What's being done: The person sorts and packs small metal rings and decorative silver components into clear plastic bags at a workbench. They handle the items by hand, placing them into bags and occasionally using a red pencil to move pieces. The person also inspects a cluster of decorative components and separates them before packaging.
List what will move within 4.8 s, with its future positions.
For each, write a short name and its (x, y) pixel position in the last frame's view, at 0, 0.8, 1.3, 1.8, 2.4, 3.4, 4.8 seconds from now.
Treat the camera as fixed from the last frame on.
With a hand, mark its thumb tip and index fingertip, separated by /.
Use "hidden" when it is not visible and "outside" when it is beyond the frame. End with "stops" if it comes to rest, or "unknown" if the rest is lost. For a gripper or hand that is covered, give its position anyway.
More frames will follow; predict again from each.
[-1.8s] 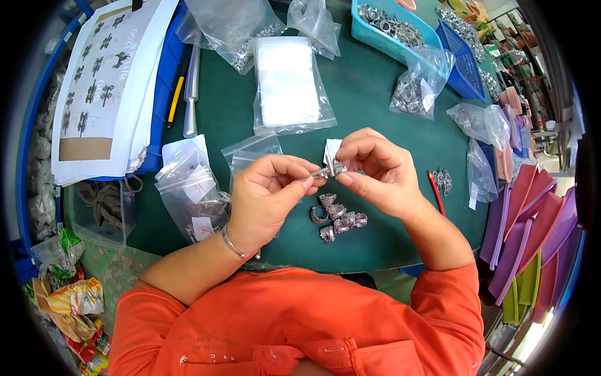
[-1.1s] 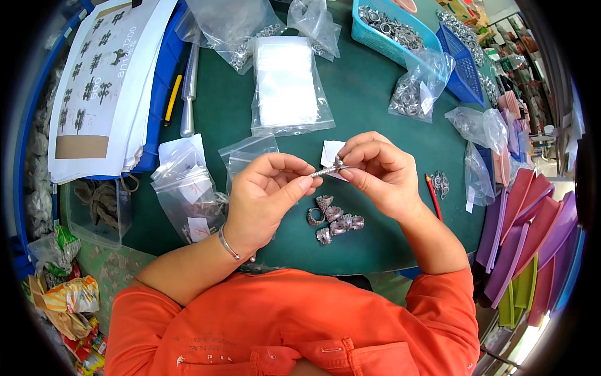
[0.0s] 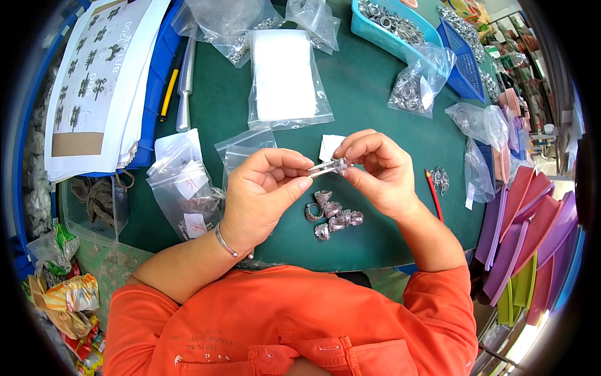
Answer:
slim silver jewelry piece: (330, 167) (325, 170) (312, 170) (315, 171) hidden hidden hidden
left hand: (306, 183)/(302, 161) (305, 185)/(300, 162) (292, 172)/(292, 166) (297, 178)/(298, 166) (290, 175)/(295, 169) outside/(405, 367) (341, 268)/(376, 237)
right hand: (344, 173)/(346, 156) (340, 175)/(340, 161) (330, 182)/(324, 168) (331, 170)/(328, 162) (422, 57)/(407, 54) (365, 205)/(364, 197) (343, 230)/(358, 202)

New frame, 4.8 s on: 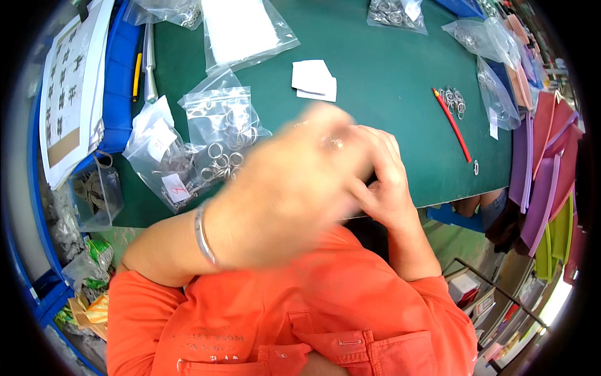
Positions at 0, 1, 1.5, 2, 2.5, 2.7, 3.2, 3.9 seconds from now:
small clear zip bag: hidden hidden hidden hidden (252, 50) (338, 83) (304, 101) (328, 111)
left hand: (336, 209)/(369, 160) (306, 166)/(311, 132) (240, 76)/(234, 49) (221, 50)/(219, 47) (261, 91)/(231, 30) (306, 132)/(302, 120) (340, 147)/(322, 139) (333, 166)/(308, 156)
right hand: (345, 168)/(351, 129) (328, 181)/(329, 133) (266, 58)/(264, 46) (258, 57)/(253, 47) (287, 26)/(286, 28) (375, 44)/(371, 56) (324, 151)/(332, 119) (322, 169)/(314, 163)

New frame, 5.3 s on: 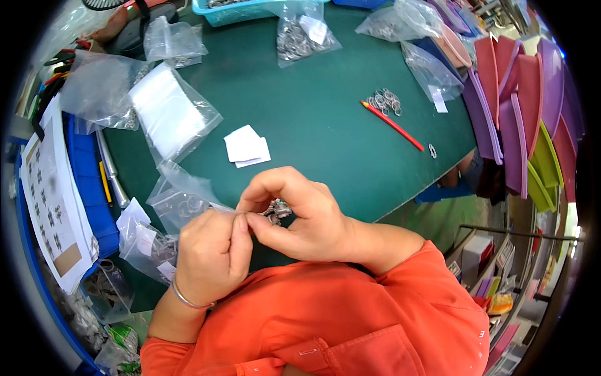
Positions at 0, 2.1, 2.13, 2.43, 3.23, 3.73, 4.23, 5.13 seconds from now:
cluster of decorative silver rings: (277, 211) (277, 211) (277, 211) (294, 209) (288, 145) (272, 119) (257, 158) hidden
small clear zip bag: (225, 211) (221, 211) (219, 211) (242, 208) (261, 162) (257, 158) (245, 163) (291, 208)
left hand: (242, 221)/(242, 227) (242, 218)/(205, 154) (242, 216)/(203, 154) (264, 218)/(227, 156) (280, 162)/(244, 136) (278, 162)/(236, 133) (276, 160)/(225, 126) (283, 222)/(278, 215)
right hand: (247, 218)/(249, 197) (285, 238)/(256, 206) (282, 241)/(252, 212) (280, 207)/(275, 193) (249, 157)/(261, 149) (264, 57)/(260, 97) (267, 181)/(265, 171) (311, 201)/(306, 198)

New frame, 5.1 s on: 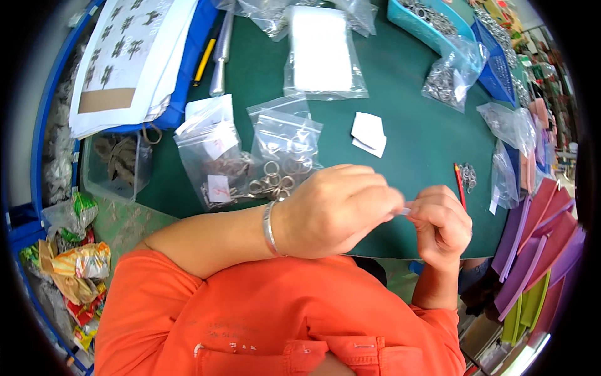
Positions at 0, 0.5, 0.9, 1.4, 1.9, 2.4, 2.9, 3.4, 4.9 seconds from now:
cluster of decorative silver rings: hidden hidden (338, 232) (293, 193) (296, 186) (315, 144) stops
small clear zip bag: (402, 210) (382, 226) (342, 225) (290, 179) (289, 166) (309, 138) stops
zip bag of silver rings: (284, 150) (284, 150) (284, 150) (280, 130) (258, 149) (254, 128) stops
large clear plastic bag: (503, 177) (503, 177) (503, 177) (503, 177) (503, 177) (503, 177) (502, 169) (496, 190) (387, 155)
pile of plain silver rings: hidden hidden hidden hidden hidden hidden hidden (472, 201) (381, 195)
left hand: (381, 216)/(392, 208) (376, 228)/(376, 221) (308, 150)/(312, 128) (269, 116)/(262, 109) (266, 134)/(261, 125) (228, 88)/(231, 53) (258, 113)/(268, 86) (339, 229)/(338, 119) (325, 202)/(344, 185)
right hand: (402, 213)/(409, 208) (384, 231)/(389, 225) (356, 216)/(355, 211) (297, 147)/(305, 137) (288, 135)/(301, 129) (462, 171)/(475, 166) (505, 173)/(502, 179) (549, 188)/(540, 182) (389, 216)/(397, 214)

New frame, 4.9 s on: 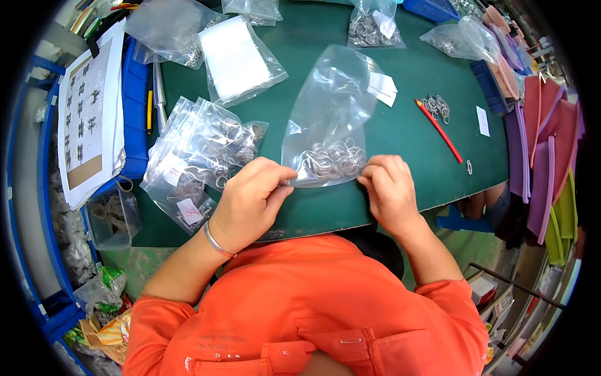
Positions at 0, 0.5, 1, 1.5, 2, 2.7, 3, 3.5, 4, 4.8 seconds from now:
large clear plastic bag: (329, 120) (338, 106) (289, 69) stops
pile of plain silver rings: (331, 160) (337, 122) (324, 124) (325, 125) (322, 143) stops
plain silver ring: hidden hidden hidden hidden (357, 146) (352, 188) stops
plain silver ring: hidden hidden hidden hidden hidden hidden (352, 158) (367, 169) (371, 171) (365, 187)
plain silver ring: hidden hidden hidden hidden hidden (304, 156) (304, 157) (309, 203) (310, 197) (309, 198)
left hand: (285, 188)/(292, 165) (280, 119)/(276, 115) (185, 47)/(201, 43) (310, 130)/(314, 100) (307, 164)/(308, 153) (298, 160)/(301, 152) (299, 159)/(301, 152) (304, 198)/(307, 193) (296, 188)/(302, 183) (304, 210)/(313, 198)
right hand: (364, 179)/(369, 174) (383, 109)/(390, 92) (373, 63)/(371, 53) (343, 122)/(342, 114) (357, 148)/(362, 145) (365, 171)/(360, 164) (357, 159)/(357, 151) (380, 169)/(377, 164) (379, 173)/(372, 164) (367, 186)/(364, 183)

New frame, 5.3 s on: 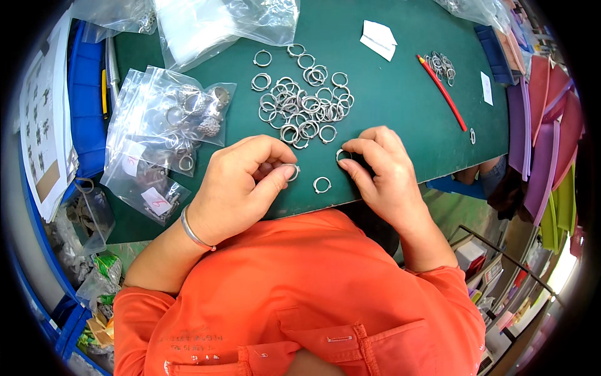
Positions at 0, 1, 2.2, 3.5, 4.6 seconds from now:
plain silver ring: (344, 156) (321, 181) stops
plain silver ring: (292, 172) (309, 176) (313, 181) stops
plain silver ring: hidden hidden (328, 141) (328, 177) (328, 177)
left hand: (283, 169)/(289, 161) (298, 180)/(301, 170) (282, 161)/(288, 154) (284, 157)/(295, 155) (268, 138)/(273, 129)
right hand: (350, 157)/(353, 146) (324, 179)/(323, 171) (336, 139)/(332, 129) (321, 140)/(314, 126) (336, 156)/(332, 147)

